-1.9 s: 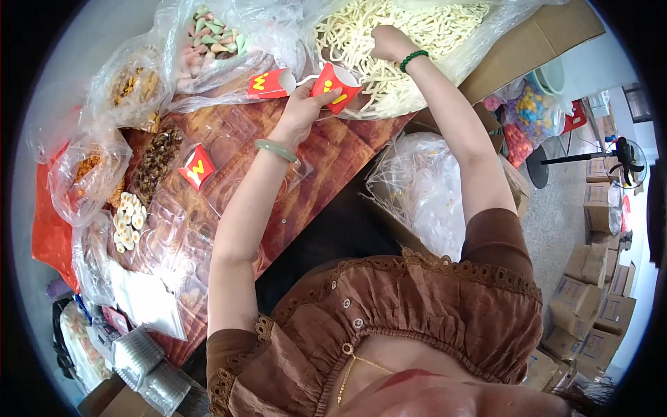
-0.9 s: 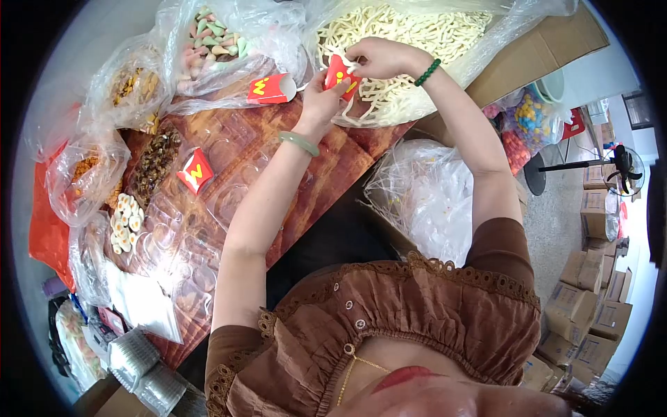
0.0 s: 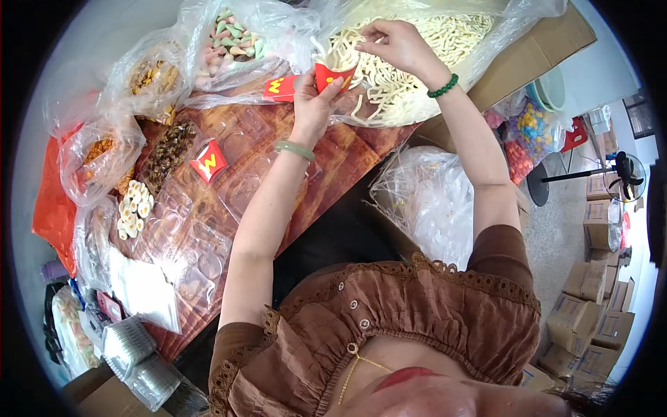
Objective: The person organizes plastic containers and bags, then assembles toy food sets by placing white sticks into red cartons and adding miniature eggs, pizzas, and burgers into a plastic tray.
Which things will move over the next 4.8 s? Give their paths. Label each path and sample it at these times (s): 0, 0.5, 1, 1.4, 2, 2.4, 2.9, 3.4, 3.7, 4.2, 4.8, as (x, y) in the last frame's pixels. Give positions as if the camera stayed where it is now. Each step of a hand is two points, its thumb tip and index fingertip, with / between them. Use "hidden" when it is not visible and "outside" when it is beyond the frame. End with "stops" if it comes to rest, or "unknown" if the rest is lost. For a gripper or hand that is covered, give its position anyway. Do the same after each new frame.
red fry carton with yellow W: (333, 80) (317, 107) (266, 152) (241, 181) (227, 201) (227, 206) (241, 206) (248, 194) stops
red fry carton with yellow W: (280, 88) (280, 88) (280, 88) (280, 88) (280, 88) (280, 88) (280, 88) (282, 89) (295, 87) (314, 68) (313, 93)
stack of flat red fry cartons: (278, 90) (278, 90) (278, 90) (278, 90) (278, 90) (278, 90) (278, 90) (282, 91) (294, 90) (301, 95) (283, 91)
bunch of white sticks: (340, 58) (315, 85) (267, 123) (237, 150) (228, 167) (223, 172) (237, 186) hidden hidden hidden hidden
left hand: (337, 80)/(329, 66) (321, 105)/(311, 89) (271, 149)/(262, 134) (247, 174)/(235, 159) (238, 193)/(225, 178) (243, 207)/(211, 192) (267, 216)/(220, 201) (268, 118)/(254, 84) (298, 107)/(292, 67) (325, 76)/(305, 51) (316, 89)/(312, 79)
right hand: (359, 49)/(359, 38) (323, 83)/(317, 73) (261, 125)/(260, 111) (243, 167)/(232, 159) (238, 191)/(235, 185) (230, 197)/(233, 189) (238, 182)/(233, 174) (297, 97)/(298, 92) (304, 93)/(308, 92) (344, 70)/(345, 66) (387, 71)/(388, 59)

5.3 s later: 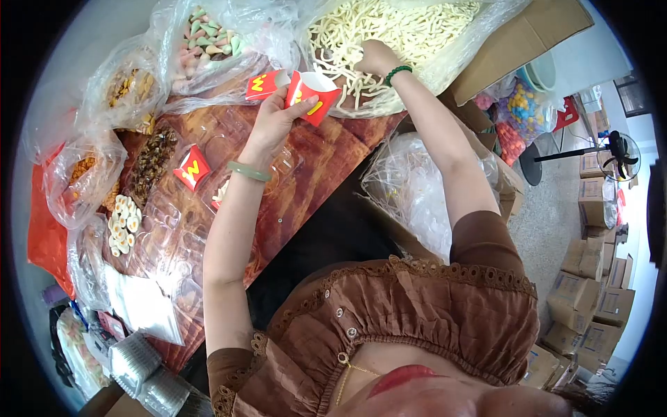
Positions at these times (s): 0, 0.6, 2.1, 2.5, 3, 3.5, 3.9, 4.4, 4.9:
red fry carton with yellow W: (311, 98) (331, 102) (337, 65) (329, 65) (303, 89) (253, 138) (245, 178) (235, 203) (234, 220)
bunch of white sticks: hidden (367, 47) (335, 46) (331, 46) (303, 70) (247, 112) (245, 158) (235, 179) (232, 202)
left hand: (311, 96)/(306, 85) (338, 102)/(331, 91) (346, 67)/(334, 53) (339, 65)/(327, 51) (313, 90)/(298, 73) (270, 135)/(250, 118) (254, 181)/(234, 162) (247, 204)/(225, 187) (241, 219)/(221, 204)
right hand: (350, 66)/(365, 59) (365, 54)/(375, 47) (346, 44)/(334, 35) (341, 54)/(337, 45) (300, 68)/(296, 58) (260, 129)/(252, 123) (252, 130)/(252, 112) (228, 176)/(224, 165) (228, 202)/(223, 191)

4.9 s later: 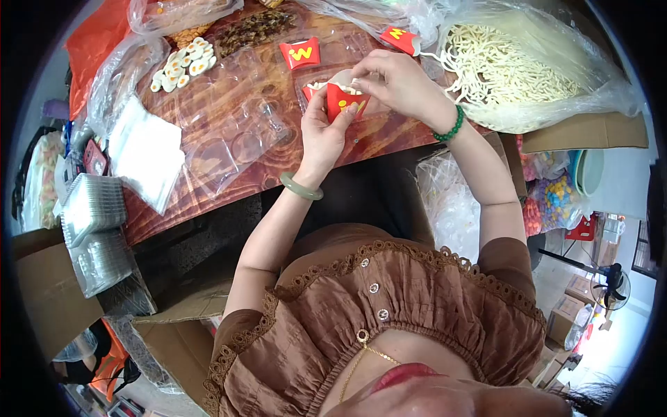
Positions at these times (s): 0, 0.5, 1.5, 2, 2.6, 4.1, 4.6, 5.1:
red fry carton with yellow W: (347, 101) (221, 94) (206, 94) stops
red fry carton with yellow W: (399, 40) (399, 40) (399, 40) (402, 36) (438, 57) (454, 45) (429, 53) (443, 71)
stack of flat red fry cartons: (398, 41) (398, 41) (398, 41) (400, 38) (433, 59) (438, 46) (404, 40) (404, 40)
bunch of white sticks: (349, 90) (218, 78) (205, 80) stops
left hand: (356, 104)/(342, 83) (239, 113)/(198, 96) (277, 168)/(268, 127) (345, 83)/(348, 43) (445, 73)/(450, 40) (461, 37)/(452, 32) (431, 44)/(431, 39) (445, 61)/(445, 57)
right hand: (359, 81)/(358, 71) (221, 89)/(227, 85) (377, 27)/(379, 24) (417, 50)/(422, 51) (454, 71)/(453, 70) (488, 60)/(487, 56) (475, 73)/(482, 73) (467, 60)/(482, 69)

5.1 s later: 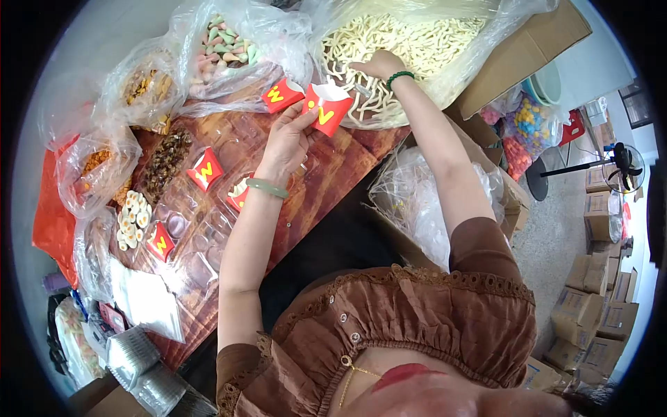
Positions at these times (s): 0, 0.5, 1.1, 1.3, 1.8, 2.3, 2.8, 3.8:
red fry carton with yellow W: (326, 108) (346, 116) (349, 90) (347, 91) (338, 106) (306, 132) (284, 171) (260, 182)
bunch of white sticks: hidden (363, 65) (355, 60) (347, 71) (331, 85) (294, 109) (269, 151) (256, 161)
left hand: (313, 107)/(313, 100) (335, 112)/(335, 106) (350, 88)/(343, 84) (347, 90)/(338, 84) (336, 106)/(328, 95) (311, 132)/(297, 115) (290, 173)/(275, 152) (263, 187)/(249, 168)
right hand: (353, 69)/(375, 65) (358, 74)/(374, 67) (361, 68)/(360, 60) (359, 74)/(352, 69) (344, 88)/(339, 80) (308, 115)/(304, 110) (291, 166)/(283, 160) (324, 145)/(318, 139)

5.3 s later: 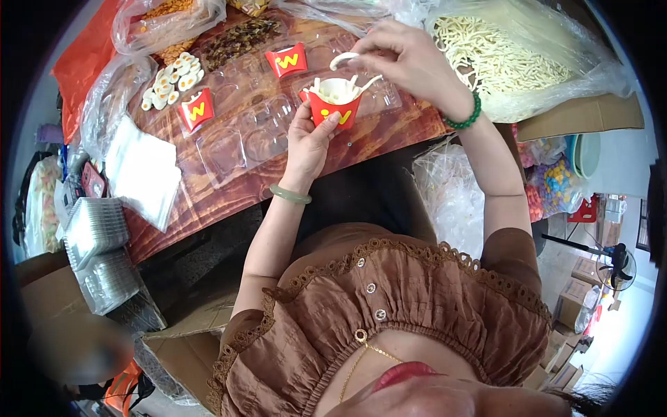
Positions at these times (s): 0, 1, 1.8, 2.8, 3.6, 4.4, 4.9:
red fry carton with yellow W: (335, 109) (254, 145) (213, 173) (229, 157) (222, 157) (215, 166) (218, 167)
bunch of white sticks: (337, 91) (252, 120) (198, 152) (214, 140) (207, 141) (203, 154) (206, 158)
left hand: (335, 113)/(325, 92) (260, 146)/(242, 131) (219, 171)/(201, 159) (250, 168)/(208, 161) (229, 163)/(191, 164) (217, 166)/(202, 156) (218, 165)/(207, 156)
right hand: (363, 58)/(359, 50) (259, 146)/(263, 148) (206, 174)/(203, 162) (211, 147)/(208, 137) (216, 150)/(215, 143) (190, 149)/(190, 144) (199, 162)/(194, 154)

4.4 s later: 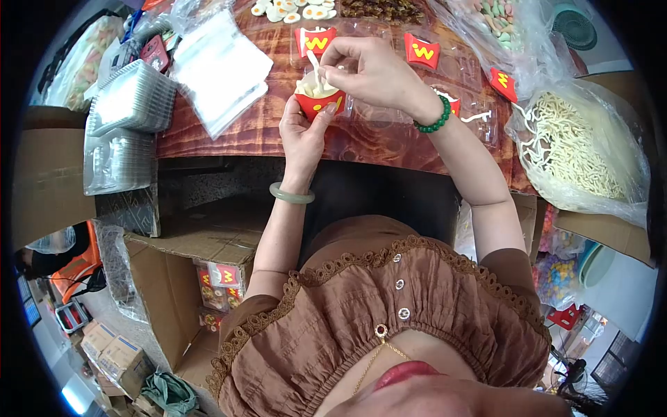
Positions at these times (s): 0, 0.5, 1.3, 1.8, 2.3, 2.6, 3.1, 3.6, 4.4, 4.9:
red fry carton with yellow W: (320, 103) (324, 106) (327, 110) (322, 109) (333, 103) (337, 93) stops
stack of flat red fry cartons: (503, 83) (503, 83) (503, 83) (503, 83) (503, 83) (503, 83) (503, 83) (503, 83) (489, 47) (486, 30)
bunch of white sticks: (316, 84) (319, 90) (328, 91) (322, 93) (324, 82) (335, 77) stops
clear plastic bag of toy pizzas: (198, 10) (198, 10) (198, 10) (198, 10) (198, 10) (198, 10) (198, 10) (198, 10) outside outside
left hand: (332, 104)/(318, 86) (337, 104)/(326, 89) (341, 111)/(332, 92) (337, 108)/(326, 89) (355, 122)/(317, 84) (357, 119)/(330, 87) (357, 120)/(331, 88) (271, 12)/outside outside outside
right hand: (325, 71)/(324, 67) (328, 89)/(326, 79) (345, 116)/(344, 115) (331, 108)/(334, 113) (325, 89)/(329, 96) (375, 90)/(375, 79) (494, 115)/(497, 112) (511, 106)/(511, 98) (494, 47)/(492, 36) outside

